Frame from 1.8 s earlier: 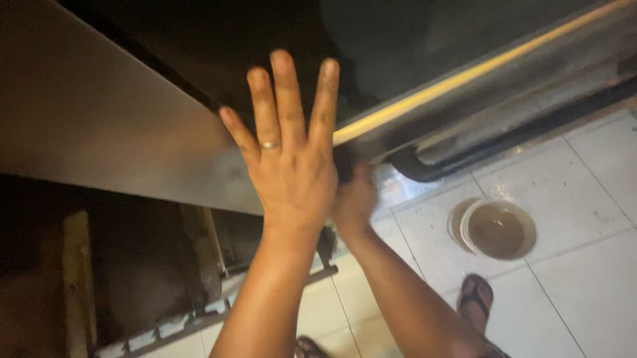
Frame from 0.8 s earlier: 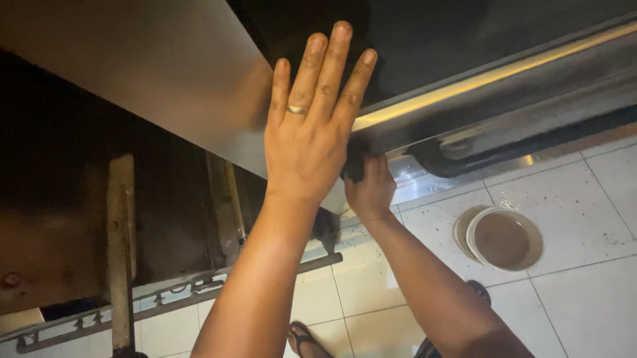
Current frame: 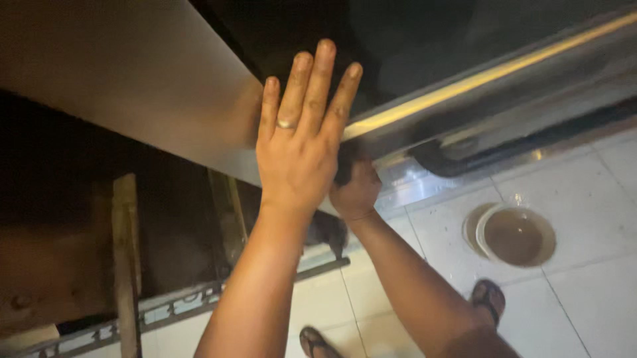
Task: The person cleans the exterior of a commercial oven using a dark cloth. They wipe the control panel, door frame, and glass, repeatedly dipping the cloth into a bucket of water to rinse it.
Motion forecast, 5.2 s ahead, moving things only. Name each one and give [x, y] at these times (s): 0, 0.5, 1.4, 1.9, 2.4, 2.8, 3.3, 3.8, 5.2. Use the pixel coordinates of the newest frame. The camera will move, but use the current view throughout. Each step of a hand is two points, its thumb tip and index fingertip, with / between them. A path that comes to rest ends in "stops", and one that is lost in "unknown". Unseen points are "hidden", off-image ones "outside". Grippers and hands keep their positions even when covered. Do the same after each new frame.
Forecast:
dark cleaning cloth: [344, 167] [339, 173] [339, 170] [348, 165] [355, 152] [359, 145] [404, 124] [477, 110] [347, 180]
left hand: [327, 105]/[349, 58] [320, 101]/[348, 57] [328, 98]/[349, 58] [328, 101]/[346, 57] [325, 98]/[348, 52] [330, 95]/[352, 48] [330, 97]/[353, 53] [336, 96]/[361, 55] [355, 98]/[359, 47]
right hand: [320, 168]/[339, 154] [324, 177]/[344, 162] [353, 158]/[377, 143] [332, 168]/[356, 151] [350, 158]/[371, 140] [351, 151]/[372, 136] [386, 132]/[418, 118] [460, 111]/[498, 109] [336, 177]/[358, 161]

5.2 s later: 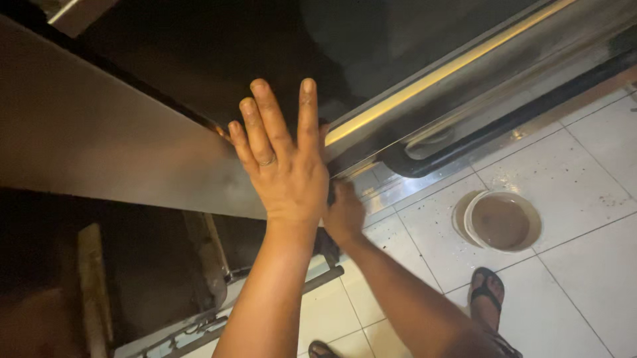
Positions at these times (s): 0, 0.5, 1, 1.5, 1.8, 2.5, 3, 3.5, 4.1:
dark cleaning cloth: [332, 193] [378, 138] [440, 92] [525, 43] [512, 38] [498, 57] [447, 97] [477, 76] [472, 96]
left hand: [315, 125]/[307, 83] [336, 117]/[321, 77] [409, 69]/[383, 11] [415, 68]/[376, 5] [411, 78]/[360, 14] [418, 80]/[374, 9] [437, 82]/[414, 95] [477, 93]/[444, 86] [480, 48]/[454, 60]
right hand: [322, 192]/[340, 173] [375, 146]/[400, 121] [439, 90]/[469, 75] [511, 46]/[540, 52] [510, 40]/[520, 41] [490, 48]/[487, 59] [478, 55]/[441, 71] [484, 57]/[468, 72] [517, 45]/[491, 64]

